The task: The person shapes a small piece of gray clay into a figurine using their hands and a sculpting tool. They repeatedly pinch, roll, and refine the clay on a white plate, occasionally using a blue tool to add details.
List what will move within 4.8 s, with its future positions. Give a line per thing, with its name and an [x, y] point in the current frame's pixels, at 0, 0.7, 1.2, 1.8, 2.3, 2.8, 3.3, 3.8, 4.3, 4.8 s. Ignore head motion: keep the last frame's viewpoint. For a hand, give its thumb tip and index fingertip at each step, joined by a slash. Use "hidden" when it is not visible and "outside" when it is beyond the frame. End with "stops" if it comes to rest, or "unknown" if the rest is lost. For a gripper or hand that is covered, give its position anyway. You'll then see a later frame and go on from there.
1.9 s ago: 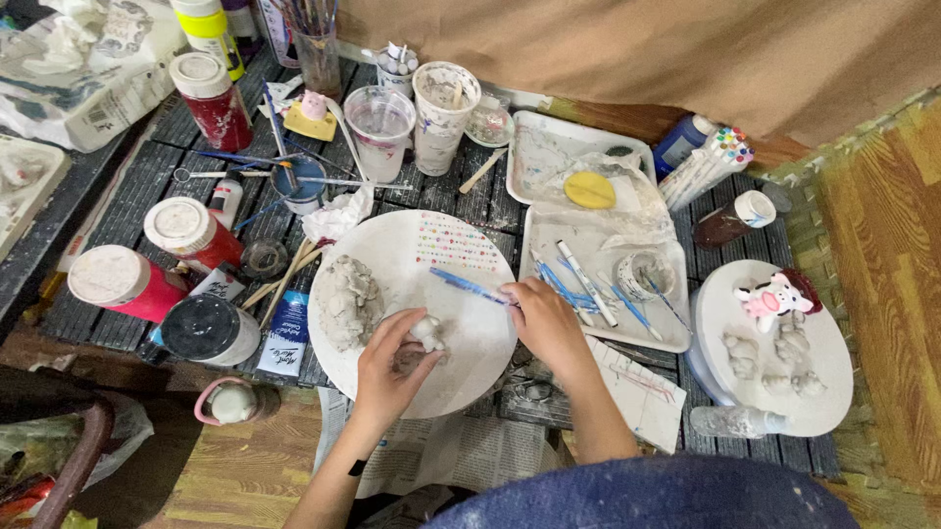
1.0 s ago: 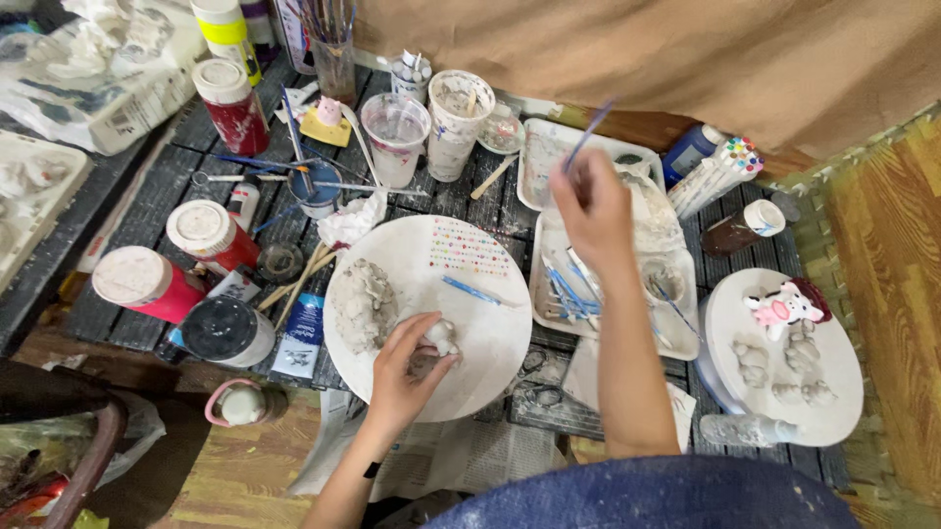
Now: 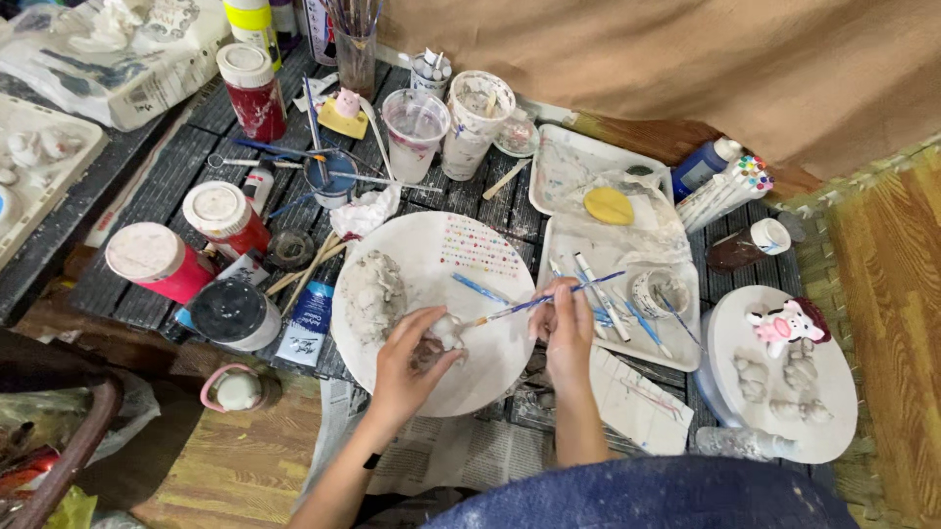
blue-handled paintbrush: [541, 300] [532, 309] [525, 308] [500, 302] [470, 316] stops
gray clay figurine: [445, 332] [450, 332] [450, 332] [428, 322] [490, 337] [505, 302] [491, 311] stops
small gray clay piece: hidden hidden hidden [464, 324] [462, 322] [460, 321] [481, 309] [476, 312] [477, 319] hidden
left hand: [459, 356]/[442, 309] [463, 356]/[450, 311] [461, 356]/[450, 311] [441, 343]/[415, 293] [495, 365]/[500, 310] [460, 335]/[462, 321] [475, 318]/[476, 301] [472, 319]/[470, 287] [473, 327]/[474, 310] [472, 320]/[467, 297]
right hand: [565, 288]/[549, 295] [541, 301]/[528, 307] [535, 300]/[522, 306] [510, 318]/[497, 303] [497, 339]/[483, 316] [518, 306]/[508, 281] [499, 312]/[491, 291] [490, 325]/[487, 297] [489, 327]/[486, 300] [488, 321]/[491, 294]

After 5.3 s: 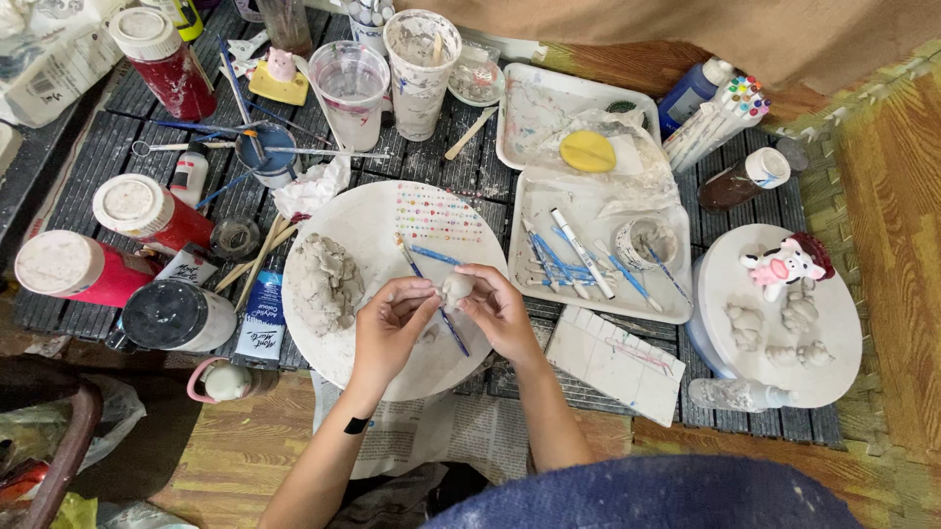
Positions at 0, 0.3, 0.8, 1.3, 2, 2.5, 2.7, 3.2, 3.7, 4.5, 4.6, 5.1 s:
left hand: [436, 298]/[432, 278] [439, 299]/[435, 282] [437, 309]/[435, 278] [442, 310]/[432, 279] [436, 304]/[438, 295] [436, 307]/[435, 299] [437, 308]/[436, 297] [438, 309]/[439, 286] [436, 306]/[435, 294] [437, 308]/[438, 286] [436, 308]/[433, 282] [434, 310]/[431, 269]

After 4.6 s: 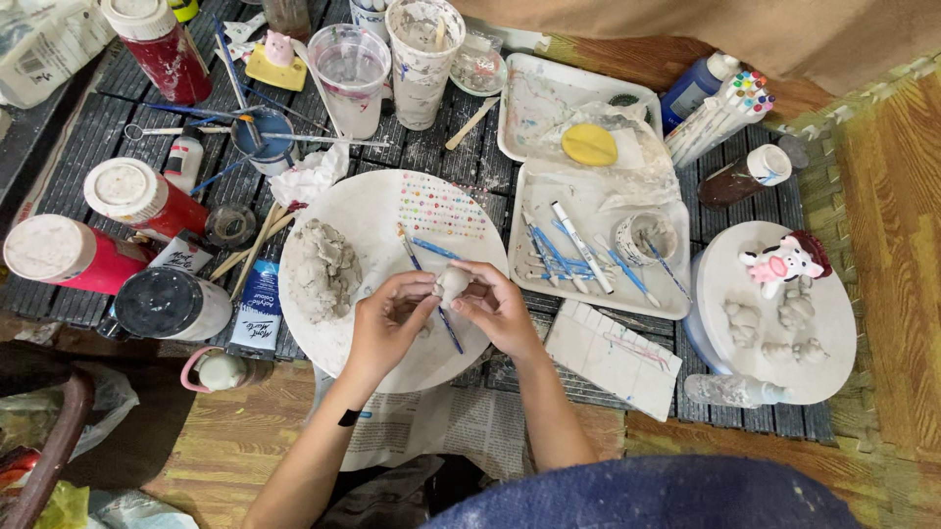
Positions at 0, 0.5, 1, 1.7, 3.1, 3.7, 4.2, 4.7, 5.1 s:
gray clay figurine: [453, 284] [447, 280] [440, 277] [442, 277] [468, 267] [453, 281] stops
right hand: [453, 303]/[452, 265] [452, 300]/[453, 259] [446, 296]/[452, 261] [451, 293]/[454, 261] [465, 280]/[476, 258] [450, 295]/[464, 269] stops

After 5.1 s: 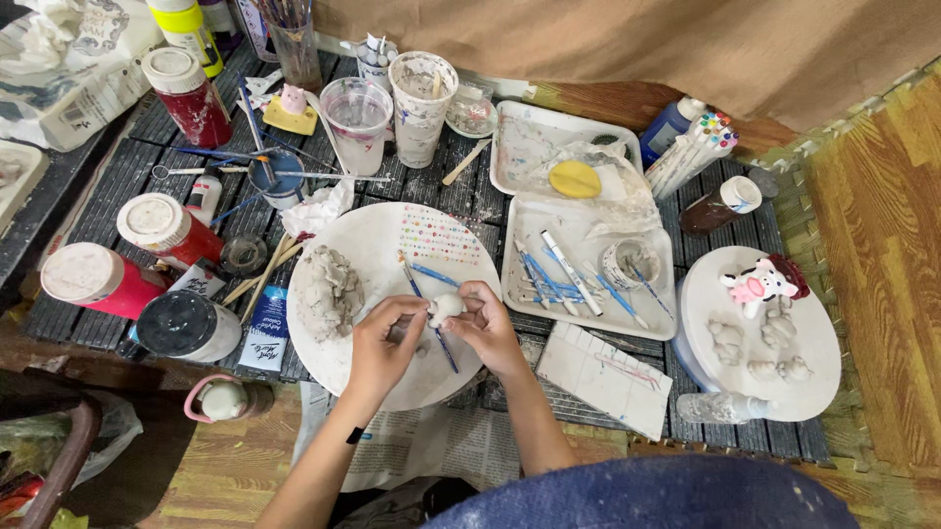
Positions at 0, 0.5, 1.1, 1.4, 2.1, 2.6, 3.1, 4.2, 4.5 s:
gray clay figurine: [445, 309] [443, 308] [440, 312] [444, 307] [446, 306] [443, 305] [447, 303] [408, 329] [408, 329]
small gray clay piece: [422, 350] [422, 350] [422, 350] [422, 350] [422, 350] [422, 350] hidden [426, 329] [417, 339]
left hand: [422, 314]/[424, 307] [416, 318]/[423, 304] [423, 315]/[424, 307] [424, 320]/[418, 297] [420, 321]/[410, 296] [418, 322]/[406, 285] [439, 336]/[421, 299] [395, 350]/[381, 316] [405, 350]/[394, 322]
right hand: [448, 322]/[456, 296] [445, 323]/[456, 295] [439, 329]/[452, 300] [447, 321]/[455, 292] [449, 321]/[459, 293] [446, 321]/[456, 291] [448, 318]/[456, 290] [422, 338]/[417, 317] [427, 346]/[421, 333]

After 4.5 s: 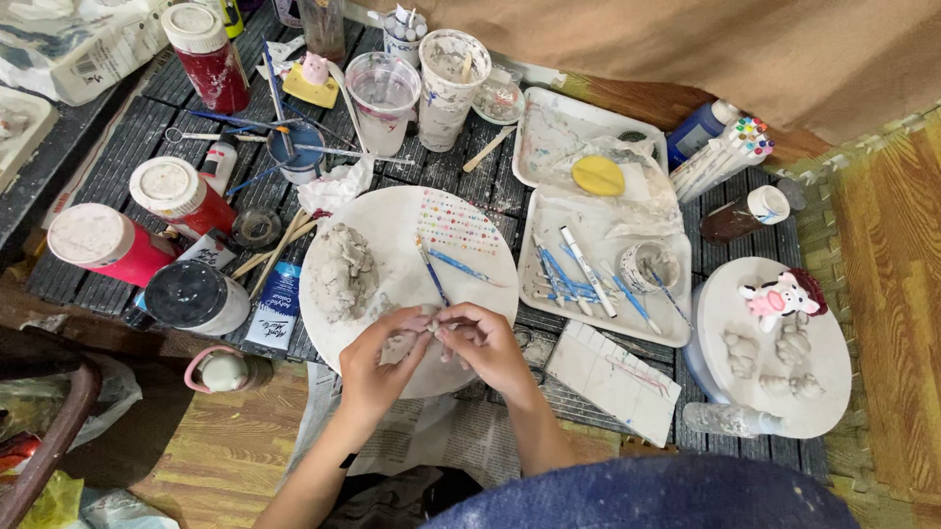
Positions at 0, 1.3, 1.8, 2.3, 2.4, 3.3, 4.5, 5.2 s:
blue-handled paintbrush: [444, 295] [444, 295] [444, 295] [453, 296] [471, 311] [515, 377] [544, 357] [501, 376]
small gray clay piece: [435, 325] [450, 340] [447, 335] [430, 327] [427, 328] [437, 338] [447, 348] [454, 344]
left hand: [423, 335]/[415, 306] [441, 350]/[435, 312] [445, 346]/[444, 322] [426, 339]/[429, 322] [424, 340]/[427, 321] [432, 347]/[435, 324] [430, 347]/[441, 325] [444, 351]/[450, 344]
right hand: [443, 333]/[437, 319] [457, 341]/[459, 324] [456, 337]/[455, 329] [466, 336]/[468, 307] [470, 339]/[470, 319] [472, 361]/[482, 355] [510, 345]/[501, 341] [456, 356]/[479, 351]

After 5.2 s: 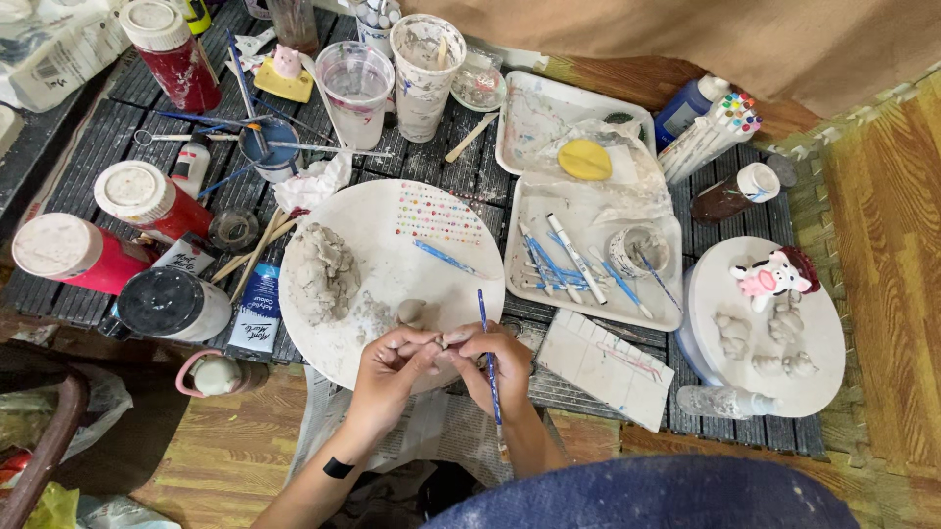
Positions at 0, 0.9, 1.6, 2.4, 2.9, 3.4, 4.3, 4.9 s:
blue-handled paintbrush: [491, 370] [515, 361] [512, 351] [515, 359] [513, 356] [516, 363] [504, 335] [476, 305]
left hand: [433, 348]/[439, 341] [443, 357]/[442, 344] [445, 354]/[438, 341] [435, 345]/[438, 333] [445, 349]/[439, 336] [445, 351]/[440, 333] [436, 343]/[436, 321] [427, 335]/[428, 304]
right hand: [444, 353]/[467, 347] [462, 345]/[481, 337] [461, 345]/[478, 334] [459, 335]/[478, 331] [456, 340]/[479, 333] [460, 337]/[478, 332] [472, 310]/[476, 302] [444, 333]/[441, 316]

